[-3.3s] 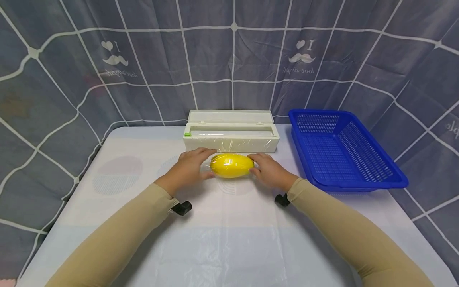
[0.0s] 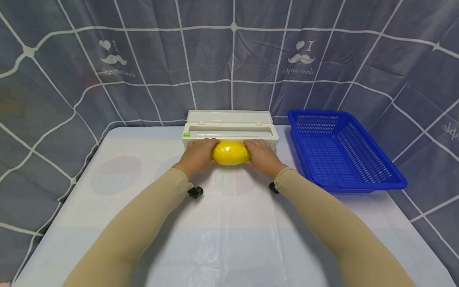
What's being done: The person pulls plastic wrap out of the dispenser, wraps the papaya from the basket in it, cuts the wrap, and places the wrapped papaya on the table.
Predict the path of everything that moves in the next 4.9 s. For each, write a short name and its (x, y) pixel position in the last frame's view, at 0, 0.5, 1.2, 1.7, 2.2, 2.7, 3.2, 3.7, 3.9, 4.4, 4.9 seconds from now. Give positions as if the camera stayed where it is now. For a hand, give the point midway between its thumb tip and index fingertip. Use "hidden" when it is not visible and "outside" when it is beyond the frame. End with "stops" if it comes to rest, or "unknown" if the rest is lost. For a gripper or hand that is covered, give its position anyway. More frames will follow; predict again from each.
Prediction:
left hand: (216, 153) (216, 153) (216, 155) (215, 156) (215, 156) (215, 157) (215, 156) (216, 155) (216, 156) (211, 154) (194, 141)

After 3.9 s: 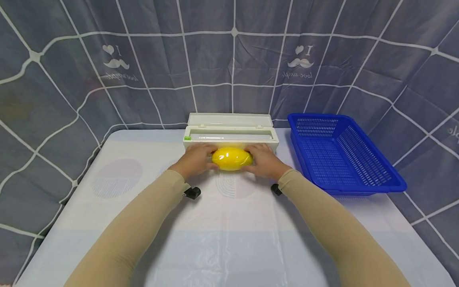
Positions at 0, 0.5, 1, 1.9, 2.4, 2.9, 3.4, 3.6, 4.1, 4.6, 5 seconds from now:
yellow papaya: (232, 159) (230, 159) (230, 160) (228, 161) (225, 161) (241, 159) stops
clear plastic wrap sheet: (231, 153) (229, 154) (227, 156) (224, 157) (223, 157) (242, 156) stops
left hand: (217, 158) (212, 156) (195, 143) (188, 134) (189, 135) stops
right hand: (241, 159) (241, 156) (241, 156) (239, 156) (234, 149) (212, 137) (190, 134) (186, 135) (184, 138) stops

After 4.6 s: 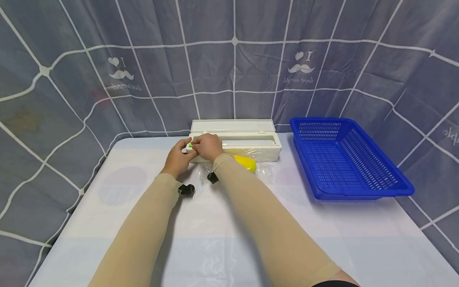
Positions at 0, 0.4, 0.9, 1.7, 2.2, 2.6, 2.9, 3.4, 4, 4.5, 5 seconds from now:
green sliding cutter: (189, 146) (190, 146) (195, 145) (213, 145) (217, 145) (224, 144) (230, 144) (232, 144) (233, 144) (242, 144) (265, 144)
right hand: (189, 145) (190, 145) (193, 145) (211, 145) (215, 146) (223, 145) (228, 145) (230, 145) (232, 145) (241, 145) (264, 145)

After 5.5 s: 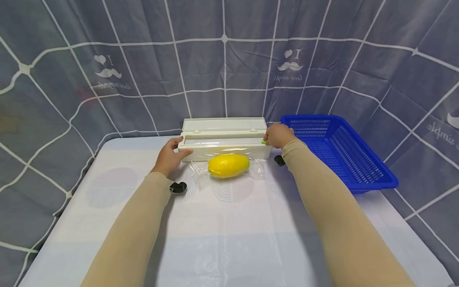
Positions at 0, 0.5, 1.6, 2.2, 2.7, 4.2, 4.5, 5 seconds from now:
yellow papaya: (229, 166) (229, 166) (229, 166) (229, 166) (229, 166) (231, 175) stops
clear plastic wrap sheet: (227, 163) (227, 163) (227, 163) (227, 163) (227, 163) (228, 176) stops
right hand: (264, 143) (273, 141) (251, 144) (251, 145) (254, 148) (243, 170) (239, 170) (238, 169)

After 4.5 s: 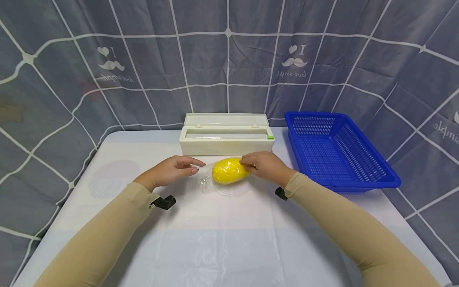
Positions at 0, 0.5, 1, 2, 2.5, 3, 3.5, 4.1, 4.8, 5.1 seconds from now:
left hand: (197, 168) (213, 170) (211, 175) (213, 173) (216, 171) (216, 171) (218, 171) (220, 169) (220, 173) (222, 173)
right hand: (240, 166) (239, 165) (242, 170) (243, 173) (247, 173) (244, 174) (247, 169) (240, 165) stops

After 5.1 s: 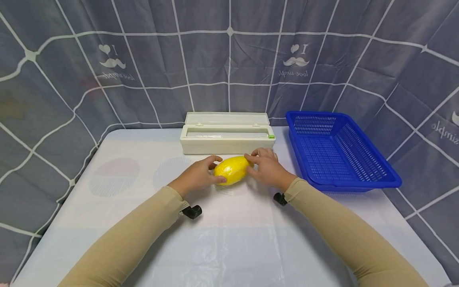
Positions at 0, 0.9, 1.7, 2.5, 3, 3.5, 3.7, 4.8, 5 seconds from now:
clear plastic wrap sheet: (231, 171) (228, 175) (228, 181) (229, 183) (229, 184) (229, 183) (230, 180) (229, 176) (228, 176)
left hand: (223, 171) (219, 172) (217, 176) (218, 183) (221, 200) (222, 207) (223, 202) (226, 186) (224, 186)
right hand: (242, 162) (236, 163) (231, 165) (231, 166) (231, 165) (232, 166) (231, 168) (231, 182) (229, 184)

